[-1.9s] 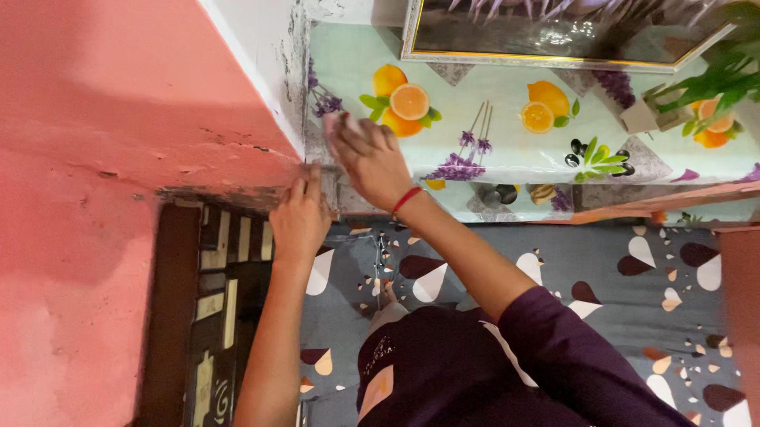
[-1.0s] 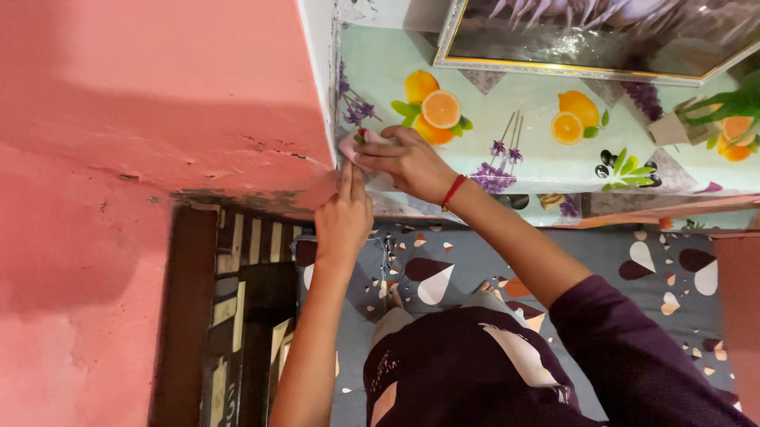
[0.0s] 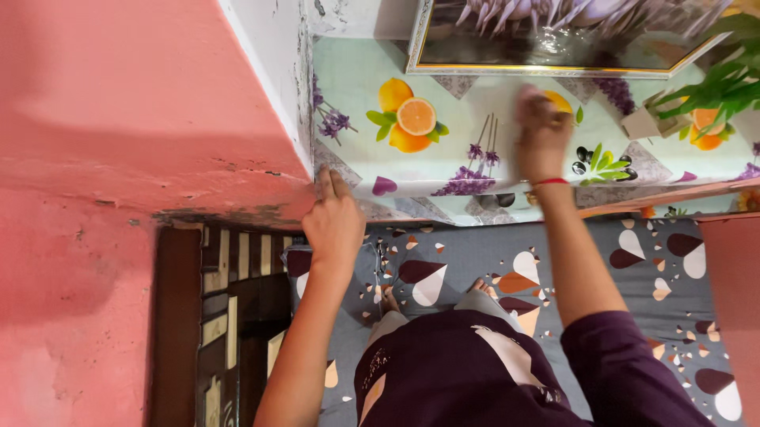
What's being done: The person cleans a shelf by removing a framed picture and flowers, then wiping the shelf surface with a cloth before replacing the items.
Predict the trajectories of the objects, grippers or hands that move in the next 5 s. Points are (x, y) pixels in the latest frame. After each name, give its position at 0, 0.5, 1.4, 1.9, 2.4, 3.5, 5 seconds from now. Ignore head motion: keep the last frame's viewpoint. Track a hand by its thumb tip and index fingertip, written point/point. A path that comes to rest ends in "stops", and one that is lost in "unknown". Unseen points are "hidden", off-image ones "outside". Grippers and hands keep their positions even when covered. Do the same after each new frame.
pink cloth: (528, 100) (362, 111) (366, 49) (336, 34) (391, 81) (342, 82) (353, 42)
left hand: (341, 198)/(329, 172) (384, 163)/(348, 125) (388, 165)/(347, 125) (391, 165)/(356, 131) (387, 161)/(349, 122) (374, 145)/(364, 132) (356, 137)/(350, 121)
right hand: (528, 133)/(523, 108) (379, 140)/(361, 119) (362, 84)/(353, 54) (353, 77)/(337, 46) (399, 116)/(383, 93) (373, 104)/(342, 101) (369, 66)/(346, 45)

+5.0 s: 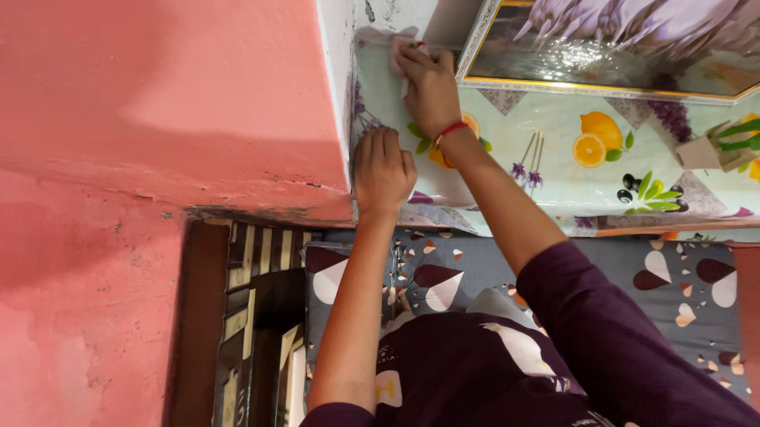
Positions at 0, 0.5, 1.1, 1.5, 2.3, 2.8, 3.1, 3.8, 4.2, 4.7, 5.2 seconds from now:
pink cloth: (403, 52) (371, 50) (378, 61) (395, 53) (398, 86) (498, 101) (487, 114) (585, 115) (506, 143) (432, 162) (604, 180)
left hand: (399, 149)/(394, 133) (402, 154)/(394, 142) (398, 155)/(392, 145) (397, 154)/(391, 142) (395, 154)/(391, 145) (393, 153)/(392, 143) (393, 153)/(392, 140) (392, 154)/(393, 139) (396, 156)/(396, 130) (400, 181)/(394, 166) (376, 231)/(375, 208)
right hand: (416, 77)/(396, 55) (390, 95)/(365, 78) (388, 99)/(379, 85) (398, 97)/(389, 67) (415, 127)/(391, 100) (502, 137)/(492, 108) (492, 149)/(486, 111) (576, 145)/(579, 109) (512, 182)/(505, 147) (436, 203)/(427, 178) (587, 212)/(586, 175)

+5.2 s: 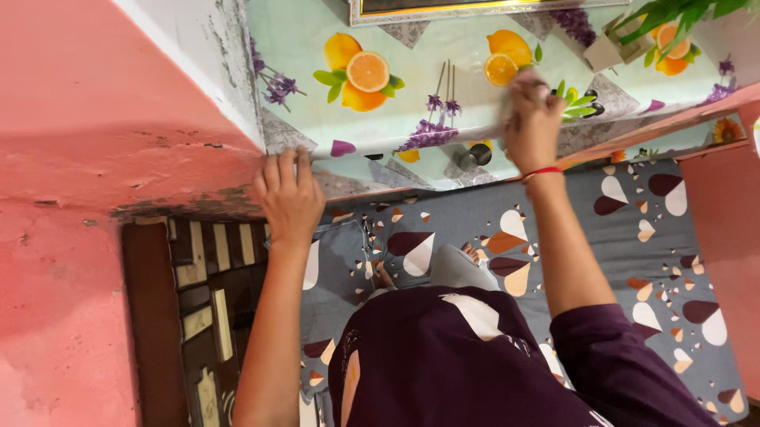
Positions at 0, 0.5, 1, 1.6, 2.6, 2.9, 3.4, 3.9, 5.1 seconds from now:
pink cloth: (525, 83) (341, 107) (530, 80) (541, 83) (519, 87) (517, 87) (516, 87) (514, 84) (514, 78)
framed horse picture: (475, 6) (475, 6) (475, 6) (475, 6) (475, 6) (475, 6) (475, 6) (475, 6) outside
artificial flowers in white square pot: (651, 21) (651, 21) (651, 21) (703, 1) outside outside outside outside outside
left hand: (308, 173)/(300, 148) (310, 182)/(304, 148) (321, 175)/(310, 142) (642, 83)/(611, 11) (337, 33)/(283, 9) (311, 17)/outside (319, 20)/outside (325, 13)/outside outside
right hand: (516, 120)/(507, 81) (355, 142)/(336, 117) (525, 122)/(519, 89) (518, 122)/(528, 91) (509, 129)/(506, 95) (508, 130)/(504, 96) (509, 131)/(501, 96) (508, 128)/(500, 94) (513, 126)/(503, 89)

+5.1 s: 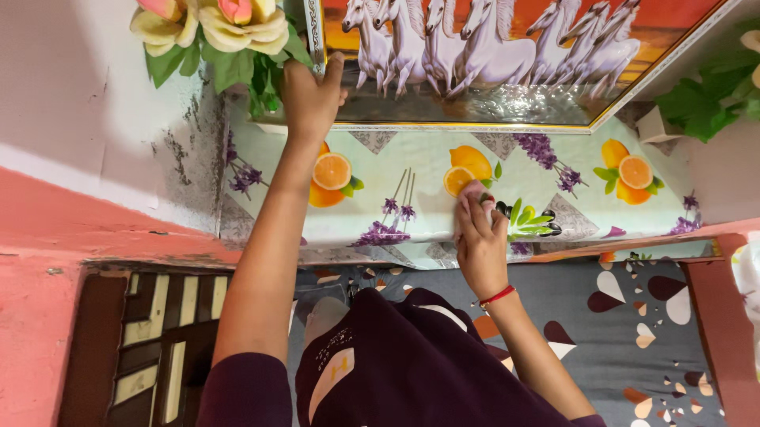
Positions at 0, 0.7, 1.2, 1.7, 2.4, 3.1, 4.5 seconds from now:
pink cloth: (471, 193) (469, 197) (468, 200) (518, 283) (508, 348) (501, 390) (486, 338)
framed horse picture: (487, 50) hidden hidden hidden (378, 425) (321, 276) (312, 262)
right hand: (470, 235)/(460, 202) (462, 235)/(458, 206) (465, 241)/(461, 206) (498, 322)/(502, 287) (498, 391)/(498, 373) (507, 409)/(498, 385) (492, 363)/(479, 337)

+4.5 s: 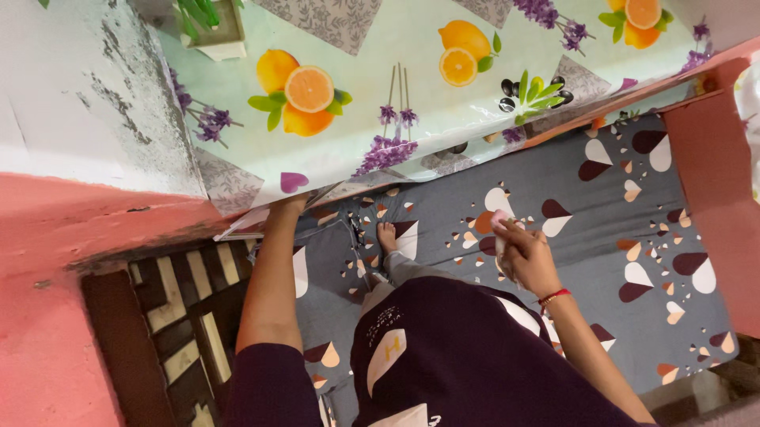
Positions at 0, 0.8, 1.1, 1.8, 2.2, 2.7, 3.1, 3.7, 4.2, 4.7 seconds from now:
pink cloth: (501, 227) (481, 219) (407, 141) (306, 20) (277, 16) outside outside outside outside (284, 55)
framed horse picture: (303, 202) (307, 201) (282, 201) (208, 225) stops
left hand: (303, 179)/(301, 173) (300, 179)/(301, 176) (316, 212)/(303, 210) (236, 100)/(235, 93) (245, 96)/(237, 73) (247, 98)/(240, 78) (247, 99)/(242, 83) (248, 100)/(242, 83) (248, 102)/(237, 85) (248, 103)/(234, 78)
right hand: (511, 248)/(494, 228) (494, 244)/(476, 222) (426, 184)/(401, 152) (328, 63)/(306, 41) (303, 54)/(282, 41) (336, 20)/(317, 6) (270, 42)/(234, 17) (351, 36)/outside (405, 17)/outside (320, 88)/(294, 55)

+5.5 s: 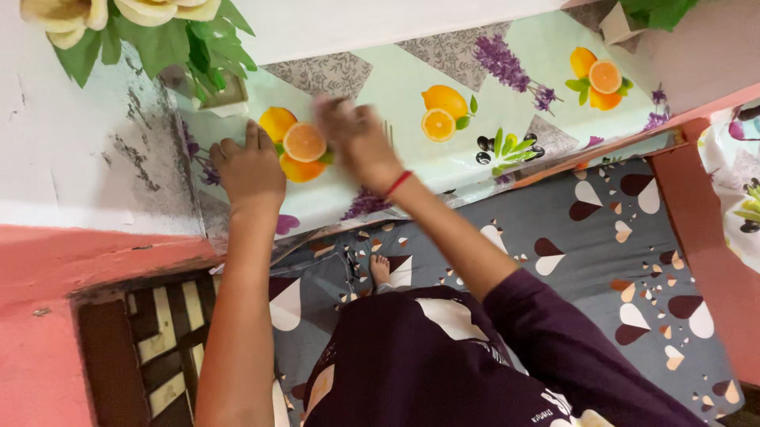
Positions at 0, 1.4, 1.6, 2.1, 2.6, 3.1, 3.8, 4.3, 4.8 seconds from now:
pink cloth: (330, 111) (529, 101) (473, 109) (451, 130) (291, 176) (475, 128) (433, 136) (443, 127) (597, 103)
left hand: (264, 154)/(257, 131) (267, 155)/(257, 124) (267, 156)/(256, 124) (265, 156)/(255, 125) (262, 217)/(261, 200) (263, 233)/(260, 203) (262, 230)/(261, 212) (356, 154)/(341, 127) (428, 136)/(396, 93)
right hand: (358, 145)/(336, 115) (522, 128)/(514, 104) (472, 144)/(463, 122) (454, 169)/(448, 140) (316, 211)/(298, 191) (471, 159)/(463, 137) (440, 176)/(430, 146) (455, 164)/(446, 140) (587, 131)/(590, 103)

